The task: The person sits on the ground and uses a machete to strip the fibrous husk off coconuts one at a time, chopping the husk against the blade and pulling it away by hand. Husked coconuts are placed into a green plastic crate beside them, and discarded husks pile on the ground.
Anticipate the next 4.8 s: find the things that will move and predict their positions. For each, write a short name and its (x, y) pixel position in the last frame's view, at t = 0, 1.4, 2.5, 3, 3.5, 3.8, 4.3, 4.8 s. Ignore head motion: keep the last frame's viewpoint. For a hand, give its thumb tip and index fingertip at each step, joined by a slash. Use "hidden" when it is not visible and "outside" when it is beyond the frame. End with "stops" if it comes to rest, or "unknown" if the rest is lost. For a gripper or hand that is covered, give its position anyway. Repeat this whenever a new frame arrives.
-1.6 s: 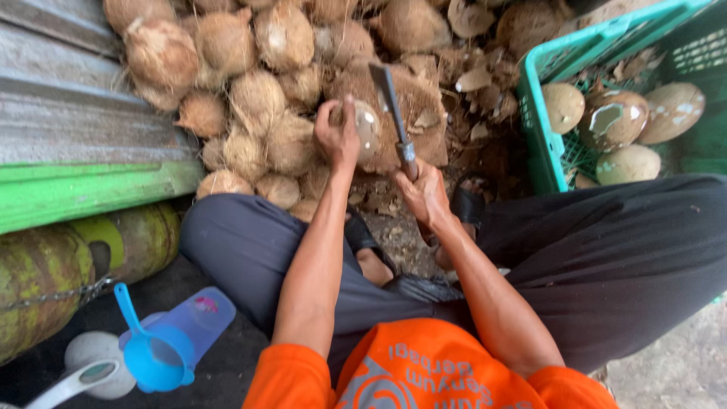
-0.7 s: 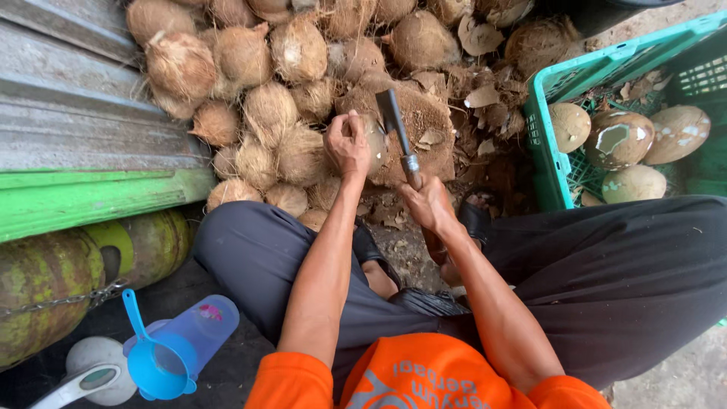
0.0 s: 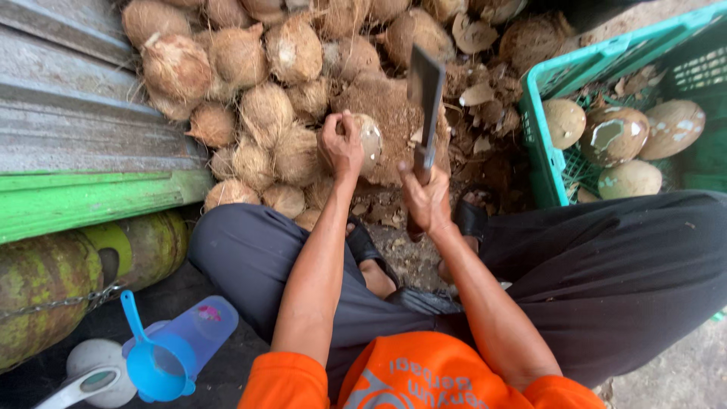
wooden-handled cleaver machete: (424, 157) (404, 165) (415, 158) (470, 140) (423, 156) (414, 171) (415, 159) (422, 169)
left hand: (345, 112)/(347, 123) (352, 117)/(349, 116) (363, 136)/(336, 120) (362, 111)/(361, 110) (356, 121)/(361, 126) (353, 124)/(358, 130) (360, 122)/(358, 122) (361, 124)/(355, 122)
right hand: (405, 168)/(414, 188) (394, 184)/(402, 199) (403, 179)/(410, 188) (447, 156)/(449, 168) (409, 177)/(417, 190) (404, 184)/(410, 194) (403, 181)/(416, 194) (404, 179)/(412, 188)

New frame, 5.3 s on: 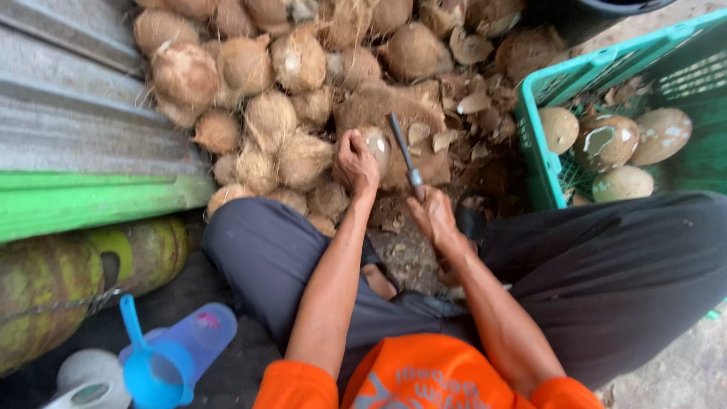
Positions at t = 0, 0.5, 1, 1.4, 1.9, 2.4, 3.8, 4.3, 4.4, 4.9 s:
wooden-handled cleaver machete: (413, 176) (420, 167) (401, 175) (405, 172) (412, 170) (408, 170) (410, 177) (438, 157) (465, 143) (405, 173)
left hand: (358, 129)/(361, 134) (356, 131)/(356, 131) (356, 133)/(357, 135) (355, 132)/(357, 137) (355, 132)/(355, 131) (363, 133)/(355, 129) (354, 131)/(341, 131) (376, 141)/(351, 132) (372, 138)/(338, 120) (363, 131)/(353, 134)
right hand: (404, 192)/(407, 196) (405, 184)/(405, 190) (399, 188)/(403, 196) (404, 192)/(405, 200) (402, 193)/(416, 201) (401, 186)/(410, 199) (405, 206)/(409, 213) (425, 181)/(427, 189) (442, 163)/(445, 174) (395, 190)/(410, 204)

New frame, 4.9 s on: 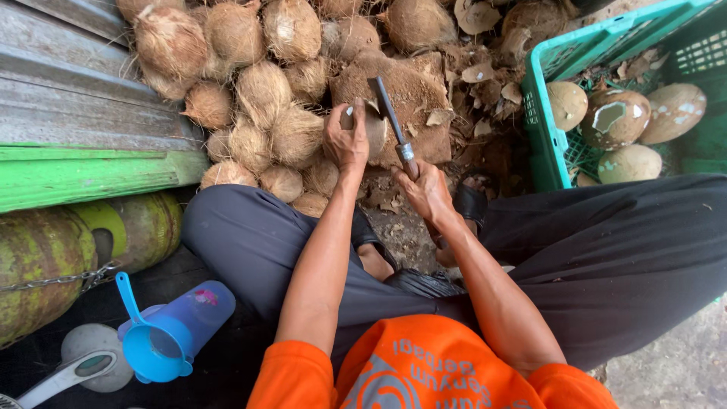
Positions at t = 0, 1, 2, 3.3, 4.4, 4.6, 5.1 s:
wooden-handled cleaver machete: (404, 151) (407, 149) (421, 134) (401, 158) (408, 159) (403, 155) (388, 151)
smooth brown coconut with white spots: (361, 128) (364, 130) (355, 129) (358, 133) (356, 135) (355, 141) (305, 145)
left hand: (361, 106)/(352, 110) (360, 111)/(351, 114) (365, 112)/(346, 111) (355, 107)/(346, 126) (376, 120)/(336, 109) (373, 132)/(325, 102) (277, 137)/(280, 120)
right hand: (394, 169)/(409, 183) (396, 174)/(400, 181) (404, 158)/(412, 169) (399, 176)/(409, 187) (400, 181)/(411, 189) (397, 177)/(410, 187) (381, 178)/(389, 184)

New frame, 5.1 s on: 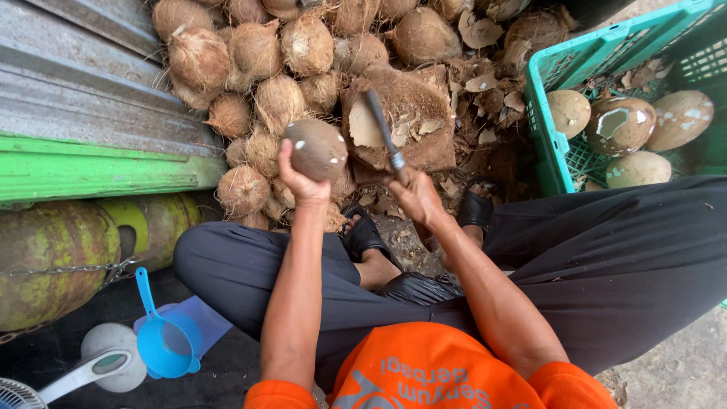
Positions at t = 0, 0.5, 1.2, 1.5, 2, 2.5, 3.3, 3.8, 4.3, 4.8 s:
wooden-handled cleaver machete: (396, 160) (385, 176) (390, 167) (453, 120) (416, 174) (467, 128) (449, 142) (461, 141) (437, 152) (428, 159)
smooth brown coconut with white spots: (316, 150) (373, 132) (661, 76) stops
pale fibrous coconut: (309, 142) (309, 142) (309, 142) (309, 142) (320, 143) (324, 128) (381, 123) stops
large curved coconut shell piece: (366, 123) (366, 123) (366, 123) (465, 59) (572, 20) hidden hidden hidden hidden hidden
left hand: (290, 144)/(294, 130) (365, 118)/(356, 109) (491, 147)/(489, 125) (289, 131)/(278, 127) (338, 169)/(297, 125) (336, 145)/(297, 116) (361, 101)/(359, 111) (359, 106)/(360, 116) (364, 108)/(363, 115) (374, 103)/(372, 110)
right hand: (389, 186)/(398, 192) (378, 193)/(387, 204) (383, 188)/(397, 193) (439, 137)/(442, 149) (415, 193)/(429, 201) (450, 154)/(457, 155) (426, 154)/(429, 156) (432, 145)/(437, 159) (419, 157)/(424, 173) (421, 173)/(425, 179)

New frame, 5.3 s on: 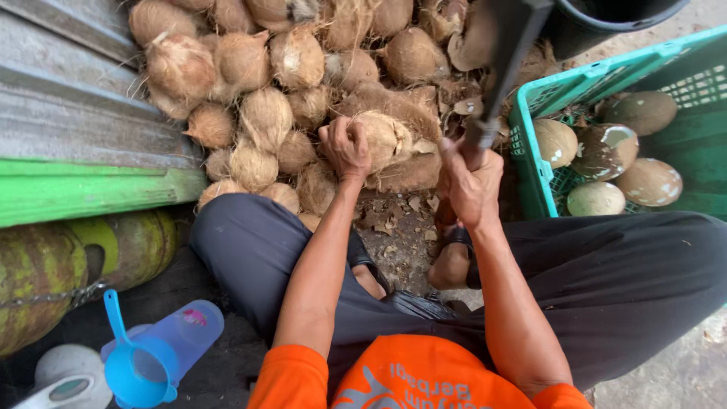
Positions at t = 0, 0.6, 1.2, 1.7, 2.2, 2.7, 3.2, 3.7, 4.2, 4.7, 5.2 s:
wooden-handled cleaver machete: (480, 133) (481, 150) (414, 183) (449, 142) (476, 147) (466, 152) (411, 180) (443, 159) (445, 168) (452, 169) (406, 182)
pale fibrous coconut: (375, 141) (377, 143) (369, 146) (371, 145) (372, 144) (369, 145) (362, 150) (351, 143) (356, 150) stops
left hand: (358, 122)/(355, 133) (360, 122)/(358, 129) (360, 118)/(356, 127) (355, 129)/(348, 145) (364, 129)/(352, 137) (355, 130)/(353, 144) (354, 136)/(339, 135) (335, 131)/(318, 132) (348, 136)/(329, 133) (362, 145)/(339, 136) (360, 146)/(339, 134)
right hand: (446, 156)/(448, 174) (434, 163)/(439, 178) (399, 199)/(407, 211) (431, 166)/(437, 165) (444, 164)/(444, 181) (438, 165)/(438, 187) (399, 196)/(408, 209) (419, 174)/(426, 191) (417, 173)/(421, 196) (422, 175)/(422, 187) (397, 204)/(401, 212)

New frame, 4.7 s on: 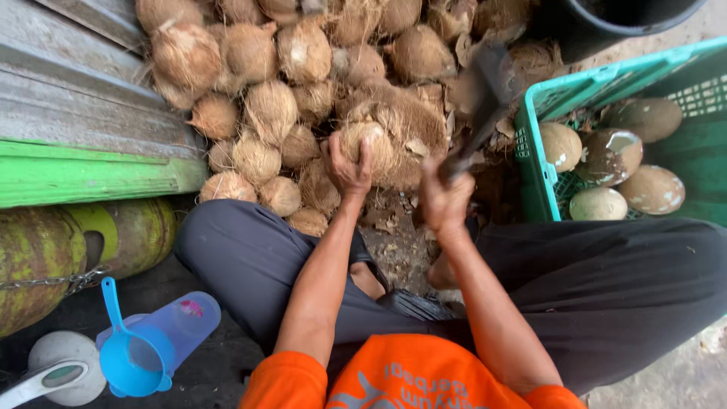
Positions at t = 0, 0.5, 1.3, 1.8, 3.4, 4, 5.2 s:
wooden-handled cleaver machete: (454, 166) (407, 178) (424, 136) (426, 141) (426, 141) (426, 141) (465, 129)
pale fibrous coconut: (365, 148) (359, 147) (351, 143) (350, 137) (360, 135) (366, 144) (377, 135)
left hand: (364, 140)/(341, 130) (363, 141)/(341, 128) (370, 143)/(340, 114) (368, 129)/(347, 104) (383, 154)/(354, 109) (381, 149)/(369, 117) (363, 116)/(361, 120)
right hand: (423, 171)/(423, 183) (397, 201)/(400, 209) (411, 172)/(425, 129) (382, 158)/(378, 145) unknown

